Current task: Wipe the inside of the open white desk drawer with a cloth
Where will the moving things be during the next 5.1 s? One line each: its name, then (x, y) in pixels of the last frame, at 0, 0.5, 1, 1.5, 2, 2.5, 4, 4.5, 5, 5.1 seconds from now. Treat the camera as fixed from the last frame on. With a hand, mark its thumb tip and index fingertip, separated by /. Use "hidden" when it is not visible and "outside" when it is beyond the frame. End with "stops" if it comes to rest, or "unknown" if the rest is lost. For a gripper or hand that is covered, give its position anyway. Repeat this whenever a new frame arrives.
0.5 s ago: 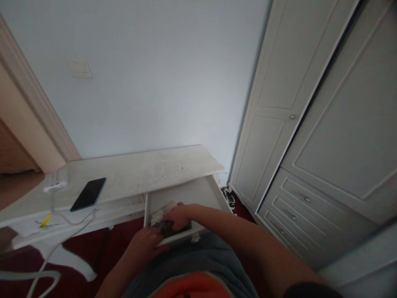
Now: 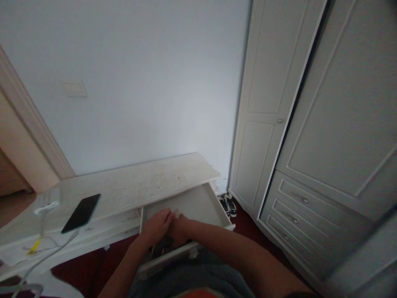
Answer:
grey patterned cloth: (165, 240) (192, 226) (190, 205) (172, 226) (178, 224) (202, 224) (172, 238) (172, 237) (177, 233) (176, 228)
left hand: (172, 213)/(172, 221) (171, 225)/(175, 213) (171, 225)/(174, 214) (174, 233)/(177, 207) (172, 227)/(177, 211) (199, 230)/(202, 222) (182, 238)/(181, 230) (182, 237)/(181, 229) (169, 246)/(177, 223) (171, 242)/(176, 219)
right hand: (168, 249)/(159, 238) (200, 239)/(192, 224) (191, 208)/(191, 200) (170, 230)/(165, 215) (189, 242)/(185, 228) (193, 253)/(200, 242) stops

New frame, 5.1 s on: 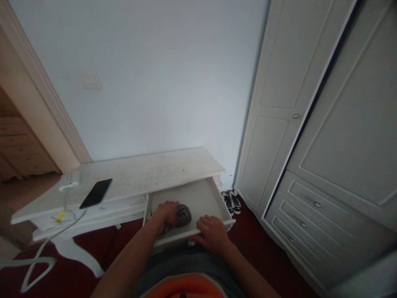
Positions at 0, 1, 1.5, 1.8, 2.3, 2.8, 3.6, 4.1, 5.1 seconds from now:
grey patterned cloth: (179, 216) (176, 218) (187, 195) (191, 189) (161, 201) (162, 214) (176, 229) (195, 219) (162, 202)
left hand: (173, 228)/(179, 209) (177, 223)/(178, 200) (167, 221)/(176, 200) (168, 224)/(173, 221) (168, 223)/(165, 232) (165, 227)/(162, 236) stops
right hand: (190, 239)/(199, 231) (179, 223)/(176, 203) (190, 201)/(193, 189) (195, 195)/(200, 183) (163, 212)/(166, 196) (168, 227)/(164, 216) (170, 234)/(171, 231) (208, 223)/(204, 221) (166, 208)/(169, 195)

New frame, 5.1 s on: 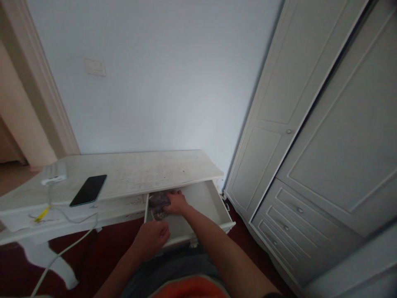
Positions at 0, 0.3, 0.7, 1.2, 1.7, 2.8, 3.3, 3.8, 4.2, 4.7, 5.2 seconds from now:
grey patterned cloth: (159, 203) (173, 223) (194, 195) (161, 217) (192, 197) (181, 196) (184, 195) (187, 194) (169, 221) (177, 225) (173, 215)
left hand: (164, 230)/(162, 238) (164, 230)/(161, 238) (165, 230)/(163, 237) (164, 231)/(161, 239) (164, 230)/(161, 238) (163, 230)/(160, 239) (163, 232)/(160, 240) (162, 231)/(160, 239) (162, 230)/(161, 237) (177, 236)/(174, 215) (175, 212)/(172, 204)
right hand: (164, 209)/(167, 196) (174, 230)/(169, 224) (198, 199)/(197, 190) (164, 228)/(162, 218) (195, 198)/(196, 190) (184, 197)/(186, 189) unknown

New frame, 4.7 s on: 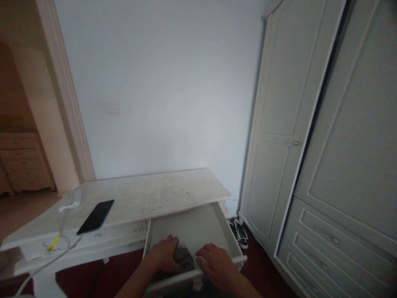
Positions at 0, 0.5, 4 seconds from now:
grey patterned cloth: (181, 258) (177, 245) (179, 232)
left hand: (180, 273)/(178, 245) (178, 241)/(176, 231) (177, 235)/(179, 218)
right hand: (198, 259)/(195, 259) (207, 278)/(209, 265) (199, 279)/(208, 271)

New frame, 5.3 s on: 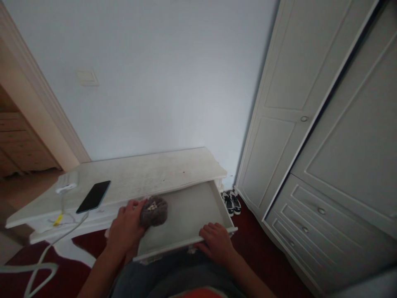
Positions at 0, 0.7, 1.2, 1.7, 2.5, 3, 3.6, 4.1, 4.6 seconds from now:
grey patterned cloth: (153, 213) (178, 234) (199, 251) (175, 258) (190, 252) (211, 229) (171, 245) (224, 241) (181, 244)
right hand: (194, 245)/(202, 239) (191, 247)/(204, 237) (209, 243)/(206, 230) (215, 239)/(219, 223) (217, 241)/(218, 226) (219, 235)/(218, 226) (216, 241)/(219, 227) (222, 231)/(218, 227) (216, 239)/(219, 227)

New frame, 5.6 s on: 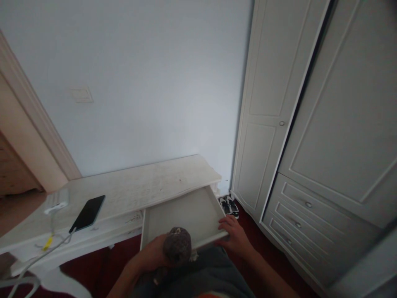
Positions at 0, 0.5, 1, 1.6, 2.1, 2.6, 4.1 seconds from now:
grey patterned cloth: (177, 247) (216, 234) (203, 234) (208, 238) (191, 252) (194, 248) (217, 195)
left hand: (176, 265)/(182, 244) (218, 247)/(211, 231) unknown
right hand: (215, 244)/(218, 231) (221, 237)/(216, 231) (193, 235)/(191, 224) (204, 235)/(201, 223) (196, 274)/(189, 232) (204, 261)/(199, 238) (216, 190)/(216, 192)

